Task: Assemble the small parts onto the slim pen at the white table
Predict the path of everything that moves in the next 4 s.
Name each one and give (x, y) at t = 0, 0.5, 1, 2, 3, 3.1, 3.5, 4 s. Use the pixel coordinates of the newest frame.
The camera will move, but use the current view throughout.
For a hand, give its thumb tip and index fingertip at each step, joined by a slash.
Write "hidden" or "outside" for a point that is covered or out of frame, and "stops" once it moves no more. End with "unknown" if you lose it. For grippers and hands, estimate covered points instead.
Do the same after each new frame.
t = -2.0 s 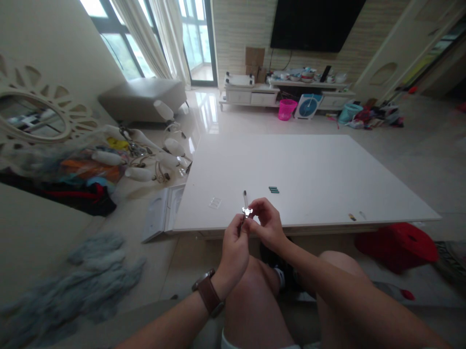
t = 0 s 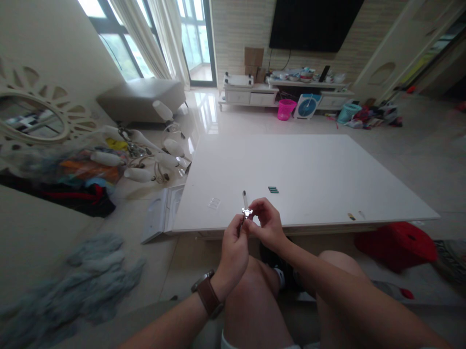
slim dark pen-like tool with shiny metal end: (247, 213) (247, 213) (246, 214) (247, 213) (246, 216) (245, 213) (257, 229) (258, 221)
left hand: (251, 220)/(253, 224) (250, 221)/(253, 225) (249, 220)/(252, 223) (249, 218)/(251, 225) (246, 213)/(249, 226) (245, 213)/(249, 225) (263, 228)/(263, 241) (258, 223)/(262, 237)
right hand: (245, 221)/(251, 210) (244, 222)/(249, 211) (243, 224)/(249, 212) (245, 219)/(248, 209) (250, 214)/(247, 209) (256, 200)/(251, 200) (256, 209)/(253, 207) (275, 201)/(271, 194)

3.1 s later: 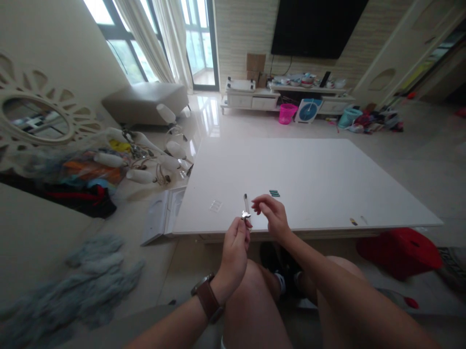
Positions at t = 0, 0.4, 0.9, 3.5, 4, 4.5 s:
slim dark pen-like tool with shiny metal end: (246, 217) (258, 234) (258, 226) (274, 213) stops
clear plastic holder: (216, 207) (216, 207) (216, 207) (216, 207) (220, 205) (225, 203)
left hand: (247, 217)/(251, 229) (265, 233)/(264, 245) (260, 227)/(263, 241) unknown
right hand: (258, 204)/(253, 204) (257, 213)/(254, 211) (276, 205)/(272, 198) (283, 201)/(281, 199) (295, 206)/(291, 203) (277, 205)/(272, 198)

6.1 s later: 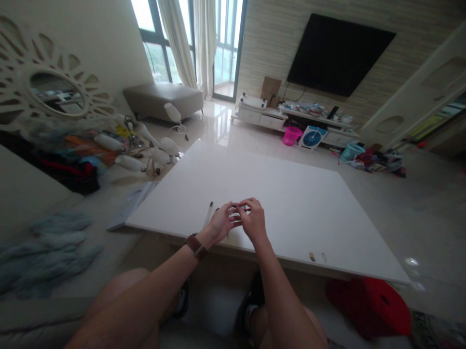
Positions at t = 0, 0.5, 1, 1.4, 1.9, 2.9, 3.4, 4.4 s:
clear plastic holder: (234, 210) (231, 208) (229, 209) (224, 201) (221, 200) (225, 205) (226, 203) (220, 200)
small green and black cylinder: (237, 205) (233, 203) (231, 203) (225, 196) (222, 194) (225, 199) (226, 198) (221, 196)
small green and black cylinder: (242, 209) (242, 209) (242, 209) (240, 212) (236, 216) (229, 203) (229, 204) (223, 201)
small green and black cylinder: (242, 206) (242, 206) (242, 206) (242, 206) (242, 206) (242, 206) (242, 206) (239, 215)
left hand: (233, 204)/(240, 206) (233, 201)/(235, 202) (233, 199)/(233, 201) (224, 194)/(229, 195) (216, 191)/(226, 190) (224, 196)/(231, 194) (229, 201)/(230, 194) (219, 198)/(223, 193)
right hand: (240, 207)/(236, 208) (246, 202)/(243, 201) (243, 217)/(241, 210) (236, 220)/(234, 211) (240, 214)/(236, 215) (230, 205)/(224, 205) (237, 203)/(231, 202) (239, 217)/(238, 213)

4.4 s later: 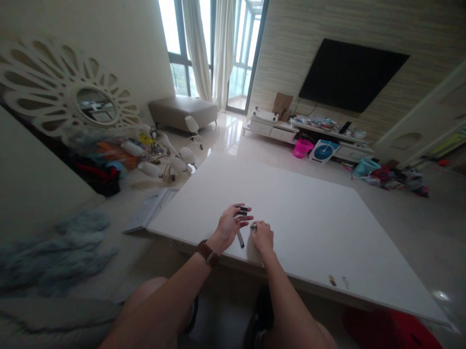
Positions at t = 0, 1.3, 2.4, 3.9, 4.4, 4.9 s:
small green and black cylinder: (243, 213) (246, 218) (248, 215) (248, 216) (251, 215) (252, 215)
small green and black cylinder: (253, 228) (258, 214) (261, 211) (248, 219) stops
left hand: (241, 210)/(244, 205) (246, 213)/(248, 210) (246, 210)/(249, 209) (249, 216)/(251, 212) (251, 220)/(253, 212) (252, 219)/(254, 212)
right hand: (254, 230)/(252, 225) (259, 215)/(259, 214) (265, 213)/(263, 211) (254, 216)/(252, 213) (267, 211)/(271, 200) (270, 210)/(273, 198)

